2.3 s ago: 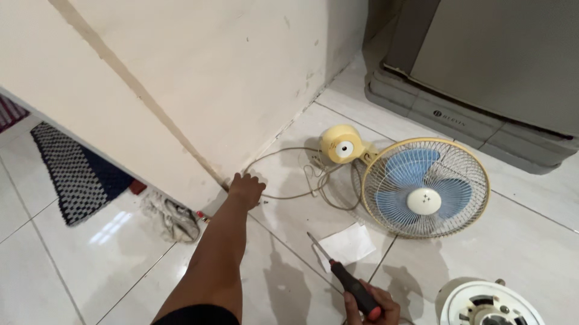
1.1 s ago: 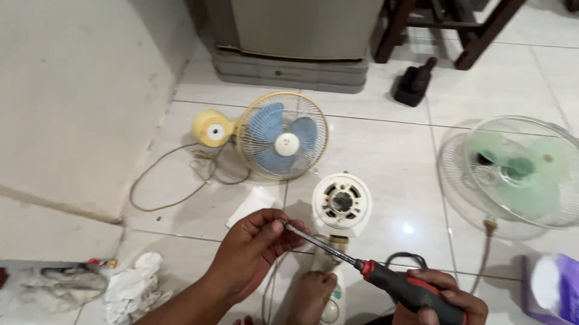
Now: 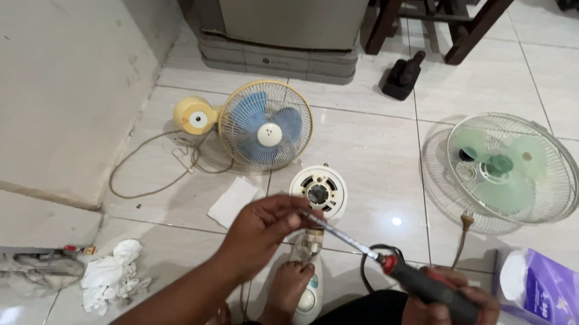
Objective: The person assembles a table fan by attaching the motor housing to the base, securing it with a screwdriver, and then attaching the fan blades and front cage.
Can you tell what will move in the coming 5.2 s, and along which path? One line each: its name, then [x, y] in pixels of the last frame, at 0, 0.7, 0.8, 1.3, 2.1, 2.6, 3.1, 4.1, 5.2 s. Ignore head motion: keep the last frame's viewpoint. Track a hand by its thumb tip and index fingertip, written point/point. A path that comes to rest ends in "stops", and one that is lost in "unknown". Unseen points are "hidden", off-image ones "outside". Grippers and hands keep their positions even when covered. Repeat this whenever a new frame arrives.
red and black screwdriver: [391, 265] [370, 221] [359, 214] [353, 208] [336, 207] [328, 207] [331, 204] [329, 203] [334, 213]
small metal screw: [301, 212] [324, 199] [318, 196] [315, 196] [310, 198] [305, 197] [307, 198] stops
left hand: [300, 216]/[310, 199] [307, 215]/[316, 165] [310, 216]/[316, 167] stops
right hand: [436, 296]/[465, 288] [387, 251]/[406, 232] [375, 240]/[390, 221] [364, 229]/[373, 211] [338, 230]/[347, 204] [343, 239]/[335, 205] [343, 233]/[334, 203] [347, 232]/[340, 206] [352, 252]/[343, 226]

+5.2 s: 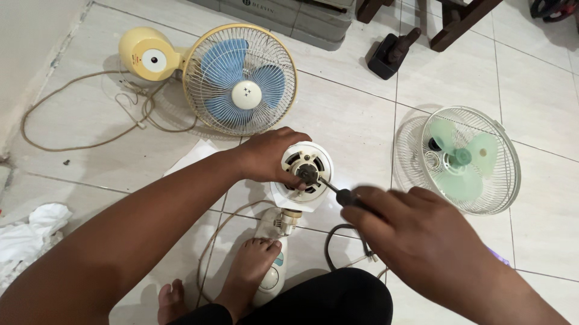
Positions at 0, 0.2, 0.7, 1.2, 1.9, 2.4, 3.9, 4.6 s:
red and black screwdriver: [346, 197] [350, 195] [352, 194] [349, 192] [343, 198] [343, 190] [354, 186] [359, 187]
right hand: [361, 239]/[356, 213] [360, 235]/[359, 202] [358, 222]/[365, 189] [353, 224]/[357, 191] [353, 230]/[353, 201] [364, 226]/[358, 203] [350, 216]/[340, 184] [353, 221]/[332, 185]

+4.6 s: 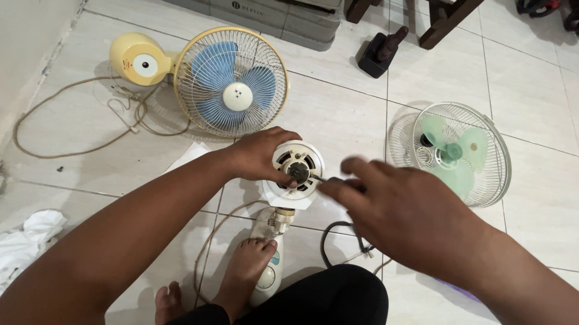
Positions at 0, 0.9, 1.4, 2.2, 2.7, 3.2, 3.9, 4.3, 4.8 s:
right hand: [343, 218]/[320, 183] [347, 225]/[320, 179] [347, 219]/[330, 170] [353, 216]/[329, 174] [368, 200]/[327, 164] [359, 208]/[316, 178] [350, 218]/[325, 177] [359, 221]/[320, 179] [355, 216]/[329, 170]

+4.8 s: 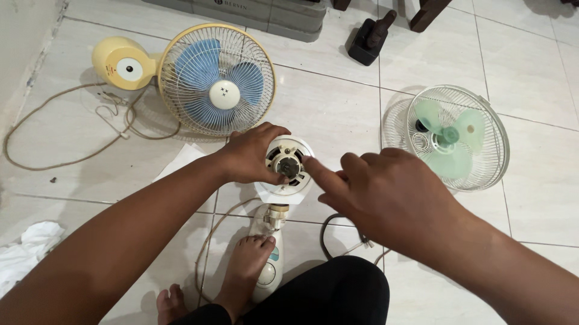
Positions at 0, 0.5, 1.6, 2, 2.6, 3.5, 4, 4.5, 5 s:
red and black screwdriver: [340, 175] [332, 177] [341, 173] [338, 172] [326, 182] [320, 183] [335, 189] [308, 237] [173, 225]
left hand: [284, 187]/[286, 135] [283, 187]/[286, 135] [283, 187]/[286, 134] [283, 186]/[286, 134] [283, 186]/[286, 135] [283, 186]/[286, 135] [284, 184]/[288, 128] [125, 99]/[116, 93] [16, 153]/[21, 151]
right hand: [346, 208]/[318, 163] [351, 209]/[302, 170] [339, 209]/[316, 156] [345, 206]/[312, 157] [343, 210]/[302, 170] [325, 208]/[298, 171] [344, 229]/[321, 185] [339, 243]/[341, 207] [193, 239]/[195, 225]

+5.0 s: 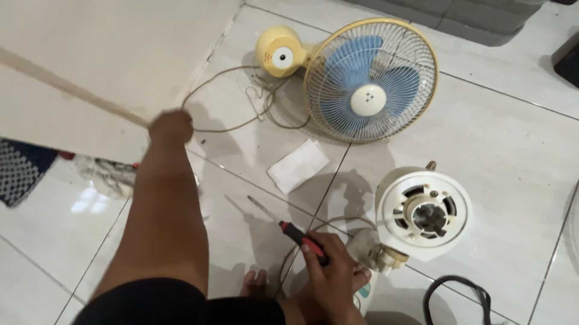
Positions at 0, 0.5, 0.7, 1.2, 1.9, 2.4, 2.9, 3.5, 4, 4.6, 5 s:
red and black screwdriver: [289, 230] [298, 228] [298, 242] outside outside outside outside [560, 308] [497, 282] [489, 277] [479, 273]
small metal screw: hidden hidden hidden [396, 247] [469, 280] [476, 285] [484, 292] [452, 257] [432, 257] [429, 253] [424, 251]
left hand: [188, 124]/[191, 121] [197, 144]/[198, 146] [218, 144]/[218, 142] [383, 249]/[391, 240] [457, 272]/[463, 271] [462, 276]/[474, 275] [470, 285]/[481, 283] [421, 224]/[411, 161] [423, 229]/[388, 199] [440, 243]/[395, 195] [442, 243]/[399, 196]
right hand: [305, 250]/[309, 237] [314, 245]/[319, 233] [314, 263]/[321, 250] outside outside outside outside outside [523, 311]/[530, 305] [511, 304]/[521, 296] [503, 300]/[509, 291]

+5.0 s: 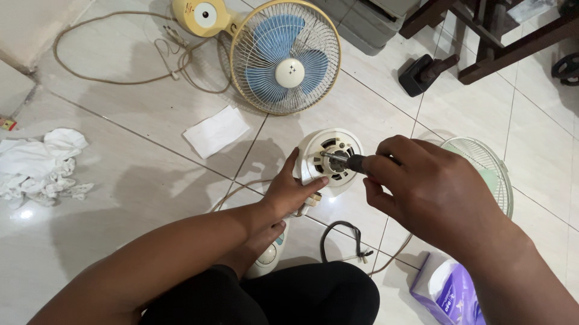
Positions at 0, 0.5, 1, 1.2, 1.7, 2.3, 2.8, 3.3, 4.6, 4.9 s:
red and black screwdriver: [356, 163] [349, 163] [335, 160] [364, 165] [337, 160] [350, 158] [350, 162] [341, 158] [360, 149] [359, 157]
left hand: [327, 181]/[297, 150] [328, 181]/[296, 150] [327, 179]/[296, 149] [327, 180]/[298, 147] [326, 179]/[296, 149] [330, 166]/[300, 154] [332, 167]/[295, 156] [332, 167]/[297, 161] stops
right hand: [369, 180]/[373, 170] [365, 189]/[358, 162] [362, 197]/[344, 154] [353, 191]/[338, 152] [361, 193]/[345, 160] [374, 182]/[345, 158] [369, 186]/[341, 159] [356, 192]/[340, 157] [369, 169]/[339, 145] [368, 176]/[328, 149]

